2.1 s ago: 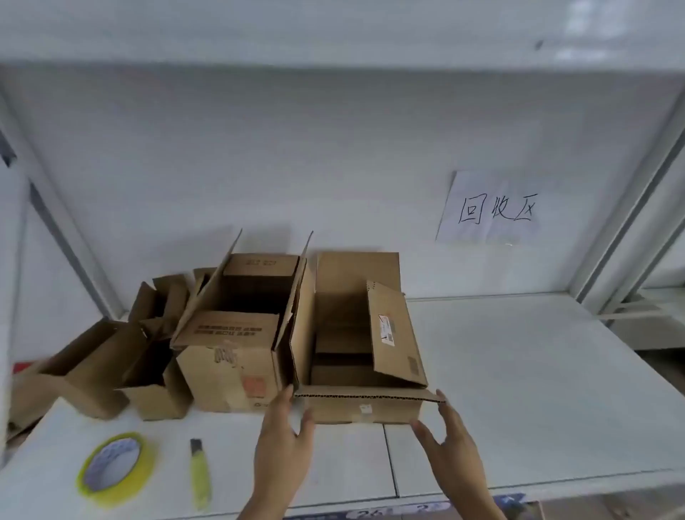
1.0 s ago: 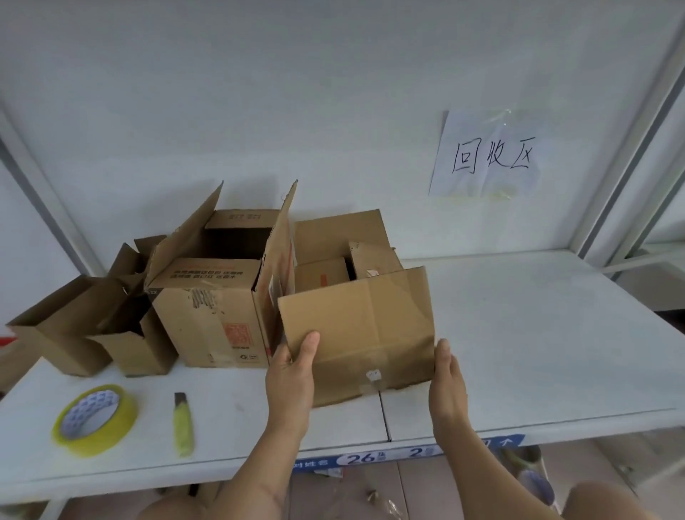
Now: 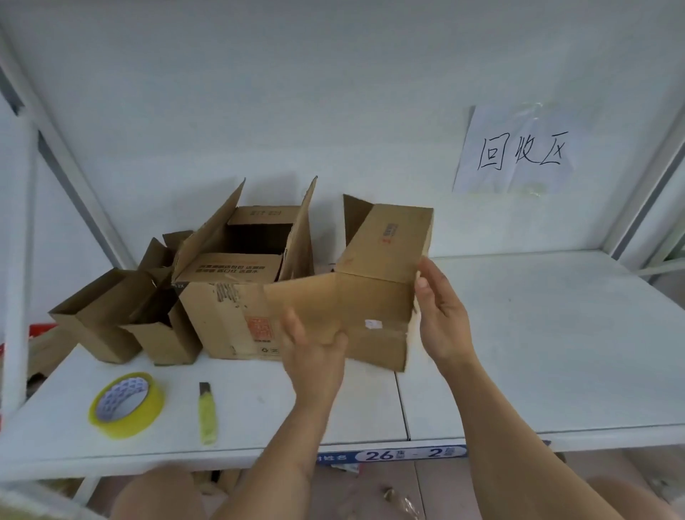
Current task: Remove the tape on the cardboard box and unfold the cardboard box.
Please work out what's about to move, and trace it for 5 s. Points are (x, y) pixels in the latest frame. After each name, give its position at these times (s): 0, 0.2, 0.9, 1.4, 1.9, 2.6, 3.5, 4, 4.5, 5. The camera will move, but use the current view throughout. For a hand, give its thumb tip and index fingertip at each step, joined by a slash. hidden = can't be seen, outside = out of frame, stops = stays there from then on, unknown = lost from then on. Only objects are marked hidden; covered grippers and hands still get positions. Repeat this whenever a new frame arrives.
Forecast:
plain brown cardboard box with white labels: (372, 287) (380, 284) (373, 285) (370, 329) (372, 325) (373, 325) (372, 323) (373, 323) (373, 323) (365, 327)
strip of clear packing tape: hidden hidden (415, 264) (372, 286) stops
left hand: (349, 323)/(303, 298) (370, 285)/(350, 241) (353, 265)/(326, 247) (324, 330)/(308, 320) (379, 348)/(367, 327) (375, 346)/(366, 328) (376, 340)/(367, 329) (373, 345)/(367, 329) (372, 343)/(368, 331) (345, 339)/(345, 319)
right hand: (421, 278)/(421, 257) (425, 282)/(421, 267) (437, 287)/(431, 291) (408, 309)/(412, 311) (407, 314)/(411, 306) (407, 314)/(411, 306) (406, 314)/(410, 306) (407, 314)/(410, 306) (406, 314)/(410, 305) (388, 323)/(390, 320)

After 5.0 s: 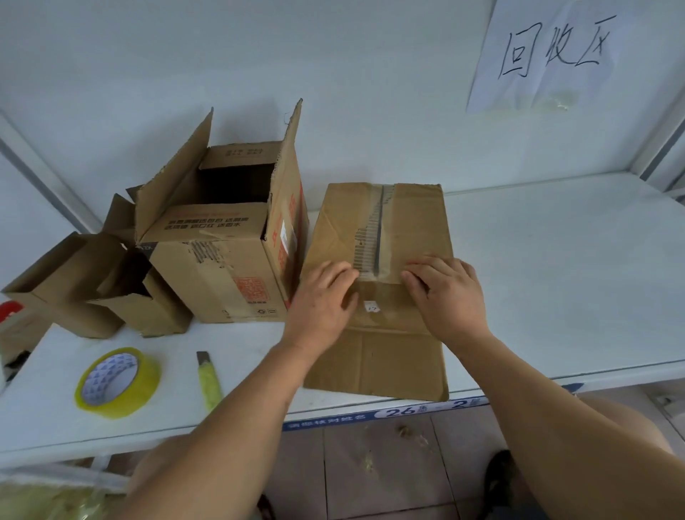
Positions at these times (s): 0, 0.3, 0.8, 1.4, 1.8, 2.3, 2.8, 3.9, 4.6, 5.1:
left hand: (355, 293)/(353, 271) (344, 286)/(342, 259) (365, 273)/(363, 265) (364, 260)/(375, 267) (369, 262)/(377, 272) (368, 270)/(377, 270) (368, 268)/(382, 268) (365, 273)/(366, 267) (366, 274)/(372, 267) (371, 282)/(376, 280)
right hand: (405, 273)/(406, 269) (363, 300)/(393, 277) (375, 298)/(397, 275) (380, 287)/(389, 262) (389, 290)/(395, 269) (396, 284)/(403, 276) (393, 284)/(403, 272) (360, 288)/(383, 270) (380, 272)/(383, 278) (383, 274)/(383, 282)

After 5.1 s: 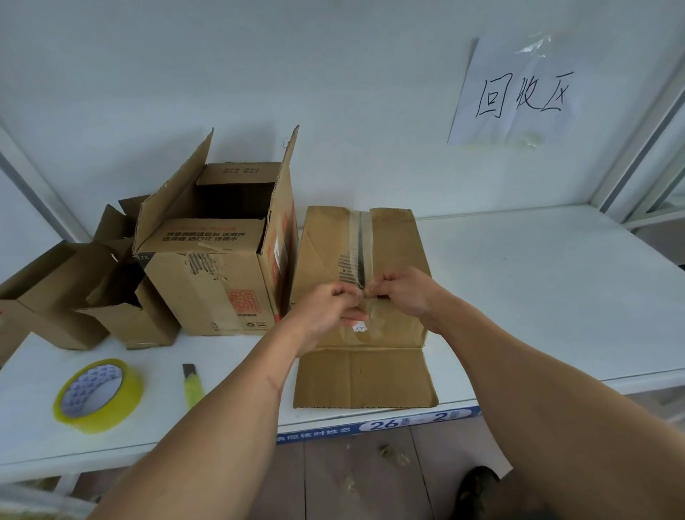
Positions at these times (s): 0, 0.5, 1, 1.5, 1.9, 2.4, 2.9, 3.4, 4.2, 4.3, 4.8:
strip of clear packing tape: (359, 252) (358, 254) (355, 257) (359, 241) (369, 228) (398, 240) (406, 236) (411, 241) (419, 233) (420, 230) (487, 247)
left hand: (358, 297)/(363, 296) (357, 296)/(358, 294) (354, 269)/(360, 275) (356, 257)/(339, 247) (384, 288)/(354, 283) (351, 287)/(355, 293) (384, 280)/(362, 274) (367, 265)/(346, 268) (367, 269)/(349, 281) stops
right hand: (370, 290)/(370, 298) (373, 306)/(363, 307) (371, 302)/(369, 306) (361, 278)/(354, 276) (388, 230)/(381, 231) (385, 262)/(373, 275) (415, 234)/(405, 231) (403, 241)/(402, 257) (417, 233)/(419, 238) (423, 233)/(425, 237) (498, 233)/(490, 234)

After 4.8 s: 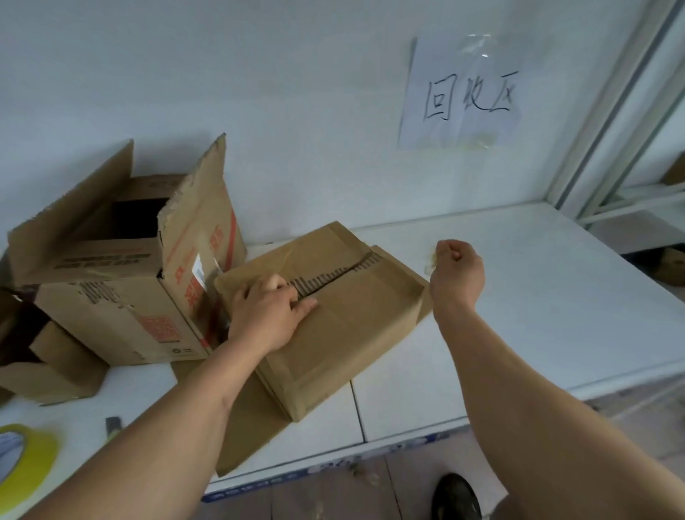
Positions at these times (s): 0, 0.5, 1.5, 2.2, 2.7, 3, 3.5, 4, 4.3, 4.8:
plain brown cardboard box with white labels: (319, 324) (351, 336) (358, 338) (338, 341) (355, 339) (363, 320) (357, 304) (357, 303) (357, 304) (354, 290)
strip of clear packing tape: (433, 263) (456, 306) (505, 400) stops
left hand: (313, 295)/(296, 307) (357, 297)/(337, 312) (349, 323)/(314, 283) (304, 284)/(294, 299) (253, 283)/(269, 286) (267, 279)/(281, 282) (306, 290)/(271, 243) (309, 282)/(278, 231) (308, 238)/(280, 226) (270, 220)/(266, 235)
right hand: (446, 246)/(437, 247) (536, 401)/(530, 408) (374, 342)/(418, 299) (348, 361)/(391, 293) (435, 291)/(421, 306) (494, 270)/(457, 284) (469, 271)/(484, 259) (434, 235)/(482, 220) (390, 250)/(389, 249) (377, 242)/(379, 245)

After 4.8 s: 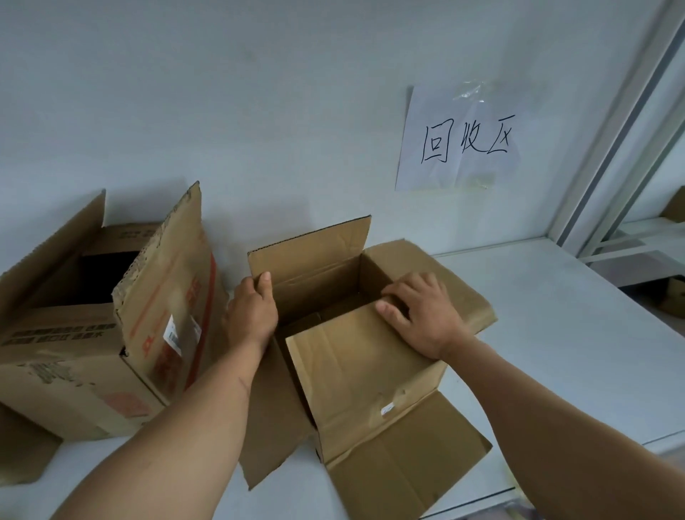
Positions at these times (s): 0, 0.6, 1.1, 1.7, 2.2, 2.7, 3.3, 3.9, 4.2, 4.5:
plain brown cardboard box with white labels: (353, 348) (358, 347) (318, 380) (296, 394) (322, 390) (323, 391) (322, 392) (439, 346) (492, 342) (501, 346)
left hand: (263, 272)/(259, 285) (249, 280)/(255, 289) (248, 292)/(259, 313) (259, 297)/(272, 314) (236, 366)/(225, 338) (273, 359)/(244, 356) (262, 349)/(232, 370) (366, 297)/(346, 313) (412, 301)/(398, 310) (423, 311)/(414, 319)
right hand: (377, 300)/(379, 298) (480, 309)/(457, 320) (374, 319)/(358, 284) (268, 349)/(265, 345) (327, 376)/(352, 349) (336, 356)/(382, 334) (370, 343)/(411, 340) (516, 274)/(529, 290) (556, 273)/(569, 288) (533, 298)/(565, 294)

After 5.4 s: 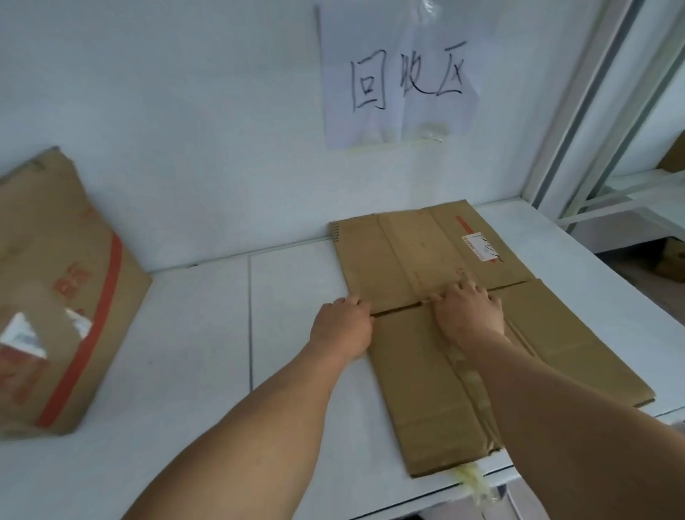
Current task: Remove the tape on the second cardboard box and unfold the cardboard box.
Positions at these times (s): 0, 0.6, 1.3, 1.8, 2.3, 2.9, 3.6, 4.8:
plain brown cardboard box with white labels: (466, 322) (447, 308) stops
cardboard box with red printing: (59, 300) (59, 300) (113, 292) (183, 281) (246, 287) (243, 292) (248, 294) (255, 280)
left hand: (367, 311)/(359, 308) (10, 383)/(16, 393) outside outside (118, 348)/(106, 307) (61, 348)/(21, 311) outside/(78, 358) (112, 410)/(87, 352)
right hand: (436, 292)/(450, 291) (141, 350)/(166, 339) outside (130, 322)/(168, 323) (245, 365)/(246, 356) (178, 317)/(263, 298) (211, 300)/(266, 303) (160, 343)/(200, 312)

